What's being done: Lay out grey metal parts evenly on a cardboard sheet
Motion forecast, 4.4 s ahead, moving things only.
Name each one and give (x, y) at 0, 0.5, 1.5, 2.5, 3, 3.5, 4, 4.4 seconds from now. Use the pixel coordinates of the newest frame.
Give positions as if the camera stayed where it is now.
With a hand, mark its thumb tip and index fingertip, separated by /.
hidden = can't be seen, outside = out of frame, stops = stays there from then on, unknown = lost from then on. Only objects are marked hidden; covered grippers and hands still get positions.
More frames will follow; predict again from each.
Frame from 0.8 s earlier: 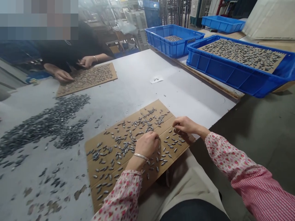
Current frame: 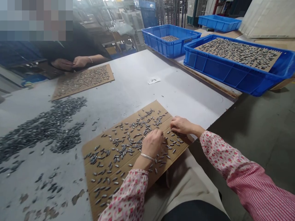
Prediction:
left hand: (162, 136)/(162, 137) (154, 138)/(155, 137) (154, 144)/(155, 145) (149, 146)/(149, 147) (152, 146)/(153, 148) (144, 147)/(145, 146) (147, 145)/(148, 147) (146, 150)/(149, 150)
right hand: (172, 129)/(173, 130) (176, 125)/(176, 127) (175, 129)/(176, 129) (154, 135)/(154, 135) (159, 137)/(161, 137) (152, 138)/(153, 138) (157, 139)/(158, 139) (154, 138)/(155, 139)

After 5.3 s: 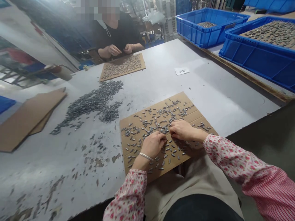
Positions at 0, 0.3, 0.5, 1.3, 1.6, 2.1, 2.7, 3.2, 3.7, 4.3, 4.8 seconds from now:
left hand: (164, 139)/(165, 140) (163, 133)/(163, 133) (163, 133)/(162, 135) (159, 139)/(161, 141) (159, 138)/(161, 141) (162, 136)/(162, 138) (157, 135)/(157, 135) (156, 138)/(159, 136) (157, 137)/(156, 138) (145, 143)/(146, 144) (143, 143)/(145, 143)
right hand: (172, 135)/(173, 135) (168, 130)/(168, 130) (167, 130)/(168, 131) (169, 137)/(170, 137) (169, 132)/(170, 132) (170, 135)/(170, 135) (171, 132)/(171, 132) (166, 132)/(166, 133) (159, 134)/(160, 134) (158, 142)/(158, 142) (150, 144)/(153, 144)

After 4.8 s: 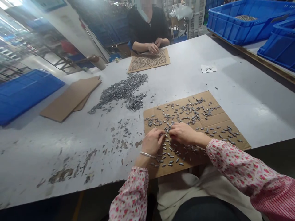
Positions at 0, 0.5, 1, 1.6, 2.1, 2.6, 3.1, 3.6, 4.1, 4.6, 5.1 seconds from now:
small grey metal part: (170, 133) (164, 126) (222, 116) (224, 121) (223, 121) hidden hidden hidden hidden hidden hidden
small grey metal part: hidden hidden hidden hidden hidden hidden hidden (207, 108) (212, 114) (220, 112) (220, 116)
left hand: (163, 135)/(165, 135) (167, 129)/(167, 130) (167, 128)/(165, 130) (219, 120)/(218, 122) (212, 120)/(212, 120) (202, 117)/(202, 116) (213, 119)/(212, 120) (203, 114)/(201, 113) (210, 121)/(209, 119) (209, 121)/(208, 120) (210, 122)/(208, 124)
right hand: (170, 137)/(172, 138) (170, 129)/(169, 129) (223, 116)/(219, 118) (226, 121)/(225, 122) (225, 122)/(224, 123) (209, 113)/(207, 111) (215, 116)/(212, 117) (210, 108)/(208, 108) (214, 115)/(213, 116) (220, 112)/(219, 113) (221, 117)/(220, 118)

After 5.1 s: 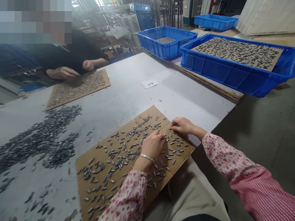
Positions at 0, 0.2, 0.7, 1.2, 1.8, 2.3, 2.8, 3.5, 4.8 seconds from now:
left hand: (164, 138)/(164, 141) (162, 135)/(162, 136) (163, 131)/(162, 133) (158, 127)/(158, 127) (156, 127)/(157, 126) (160, 130)/(161, 129) (156, 125)/(156, 126) (159, 125)/(160, 125) (153, 128)/(155, 129)
right hand: (173, 128)/(173, 128) (170, 128)/(170, 129) (169, 121)/(168, 121) (168, 126)/(168, 126) (161, 125)/(162, 125) (167, 124)/(168, 125) (162, 123)/(161, 123) (166, 122)/(166, 123) (163, 119)/(164, 121)

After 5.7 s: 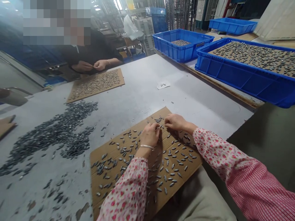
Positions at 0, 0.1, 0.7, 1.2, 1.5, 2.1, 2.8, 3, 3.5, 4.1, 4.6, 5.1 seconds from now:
small grey metal part: (161, 126) (161, 127) (181, 127) hidden hidden hidden hidden hidden hidden hidden hidden hidden
left hand: (159, 129)/(160, 128) (159, 128)/(159, 127) (161, 132)/(161, 133) (167, 139)/(167, 140) (164, 143)/(164, 144) (158, 146)/(158, 146) (160, 148)/(160, 149) (161, 147)/(161, 148) (155, 149)/(156, 147) (153, 151)/(155, 150) (153, 154)/(154, 155) (151, 147)/(152, 148)
right hand: (165, 125)/(166, 126) (162, 126)/(164, 126) (182, 125)/(181, 127) (181, 131)/(182, 132) (174, 135)/(174, 136) (170, 140)/(171, 141) (164, 142)/(164, 143) (164, 141)/(165, 142) (163, 137)/(165, 138) (162, 140)/(163, 141) (158, 147)/(158, 147) (160, 135)/(161, 136)

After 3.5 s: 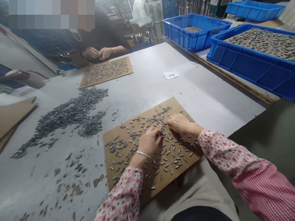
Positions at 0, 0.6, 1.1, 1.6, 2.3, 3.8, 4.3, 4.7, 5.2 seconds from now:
left hand: (162, 135)/(162, 134) (160, 137)/(162, 137) (159, 140)/(160, 141) (158, 133)/(158, 135) (160, 129)/(159, 129) (169, 126)/(171, 128) (163, 125)/(163, 125) (165, 125)/(166, 126) (163, 123)/(163, 123)
right hand: (170, 125)/(171, 126) (168, 128)/(169, 129) (164, 134)/(164, 134) (167, 123)/(167, 124) (167, 122)/(167, 123) (178, 125)/(178, 126) (165, 121)/(165, 121) (171, 121)/(170, 122) (173, 120)/(172, 122)

